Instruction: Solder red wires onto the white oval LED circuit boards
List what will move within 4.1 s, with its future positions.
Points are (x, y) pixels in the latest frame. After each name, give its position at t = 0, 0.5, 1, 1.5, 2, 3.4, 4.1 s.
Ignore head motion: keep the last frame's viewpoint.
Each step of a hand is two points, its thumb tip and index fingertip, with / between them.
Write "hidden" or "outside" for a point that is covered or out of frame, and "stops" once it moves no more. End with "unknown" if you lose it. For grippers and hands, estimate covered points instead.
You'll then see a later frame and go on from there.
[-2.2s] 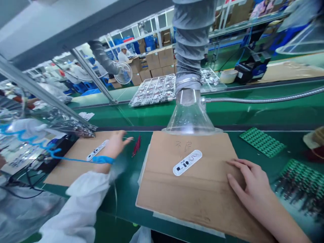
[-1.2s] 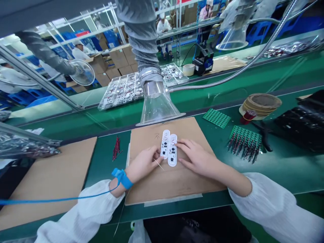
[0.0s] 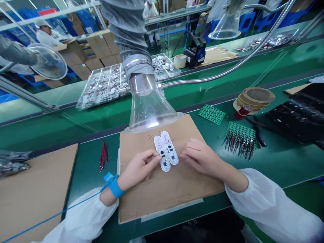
black soldering iron: hidden outside outside (284, 146) (211, 131) (190, 137) (190, 137)
thin silver solder wire: (156, 157) (145, 147) (136, 153) (123, 161) (135, 143) (128, 170) (127, 171)
left hand: (163, 158)/(160, 166) (143, 148)/(141, 152) unknown
right hand: (181, 156)/(184, 162) (242, 133)/(234, 141) unknown

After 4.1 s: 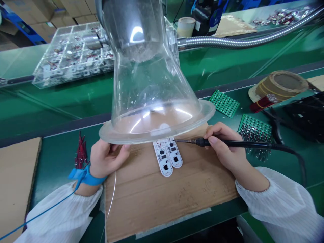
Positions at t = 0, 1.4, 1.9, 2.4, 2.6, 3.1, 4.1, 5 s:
black soldering iron: (220, 143) (207, 156) (200, 161) (201, 160) (196, 163) (193, 165) (255, 210) (254, 212)
thin silver solder wire: (115, 179) (129, 143) (131, 143) (130, 143) (130, 144) (132, 144) (135, 211) (136, 201)
left hand: (127, 143)/(119, 151) (126, 142)/(122, 144) (127, 142)/(123, 148) (126, 142)/(123, 148) (125, 142)/(123, 146) (128, 143)/(124, 149) (149, 156)/(150, 161) (151, 157)/(151, 161)
right hand: (208, 136)/(206, 140) (198, 147)/(198, 149) (189, 151)/(193, 153) (196, 150)/(197, 152) (192, 153)/(193, 154) (186, 155)/(187, 155) (214, 176)/(220, 168) (219, 182)/(219, 179)

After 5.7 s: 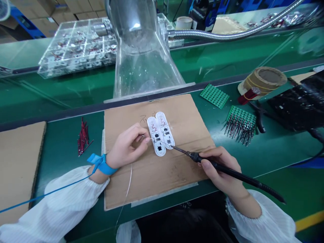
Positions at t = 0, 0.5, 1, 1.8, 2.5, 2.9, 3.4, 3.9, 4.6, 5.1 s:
black soldering iron: (217, 166) (215, 166) (220, 168) (210, 171) (209, 171) (208, 171) (204, 172) (204, 172) outside outside
thin silver solder wire: (132, 171) (130, 171) (128, 175) (126, 175) (126, 175) (126, 175) (125, 177) (125, 176) (130, 171) (142, 138)
left hand: (148, 137)/(148, 140) (148, 138)/(148, 141) (146, 138)/(145, 141) (146, 140)/(146, 143) (146, 141)/(147, 144) (146, 142)/(146, 146) (147, 143)/(147, 147) (147, 144)/(148, 148) (145, 138)/(147, 142) (144, 136)/(142, 135)
right hand: (199, 160)/(200, 157) (199, 160)/(200, 156) (205, 163)/(206, 158) (194, 165)/(195, 163) (194, 164)/(193, 163) (191, 164)/(191, 162) (188, 166)/(189, 163) (189, 168)/(190, 164) (309, 107)/(310, 96) outside

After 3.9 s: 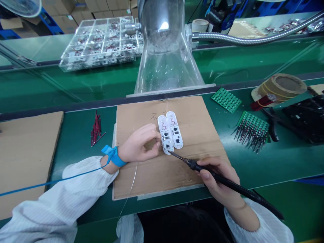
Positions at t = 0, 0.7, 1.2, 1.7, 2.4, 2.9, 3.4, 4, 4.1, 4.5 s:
white oval LED circuit board: (175, 130) (175, 130) (175, 130) (175, 130) (179, 129) (166, 78) (125, 49) stops
white oval LED circuit board: (166, 135) (166, 135) (166, 135) (166, 135) (169, 135) (154, 80) (95, 32) stops
black soldering iron: (214, 175) outside outside outside hidden hidden hidden hidden hidden hidden
thin silver solder wire: (136, 170) (140, 166) (152, 135) hidden hidden (103, 153) (105, 150) (160, 135) (162, 138) (162, 140)
brown cardboard sheet with handwriting: (167, 146) (167, 146) (167, 146) (167, 146) (168, 151) (157, 102) (171, 140) (169, 147) stops
left hand: (158, 142)/(159, 146) (155, 136)/(158, 140) (155, 134)/(152, 132) unknown
right hand: (198, 169)/(199, 165) outside outside outside (230, 147)/(224, 135) (211, 104)/(205, 95) (233, 153)/(223, 143) (171, 115)/(169, 121) (166, 112)/(166, 118) (164, 117)/(169, 125)

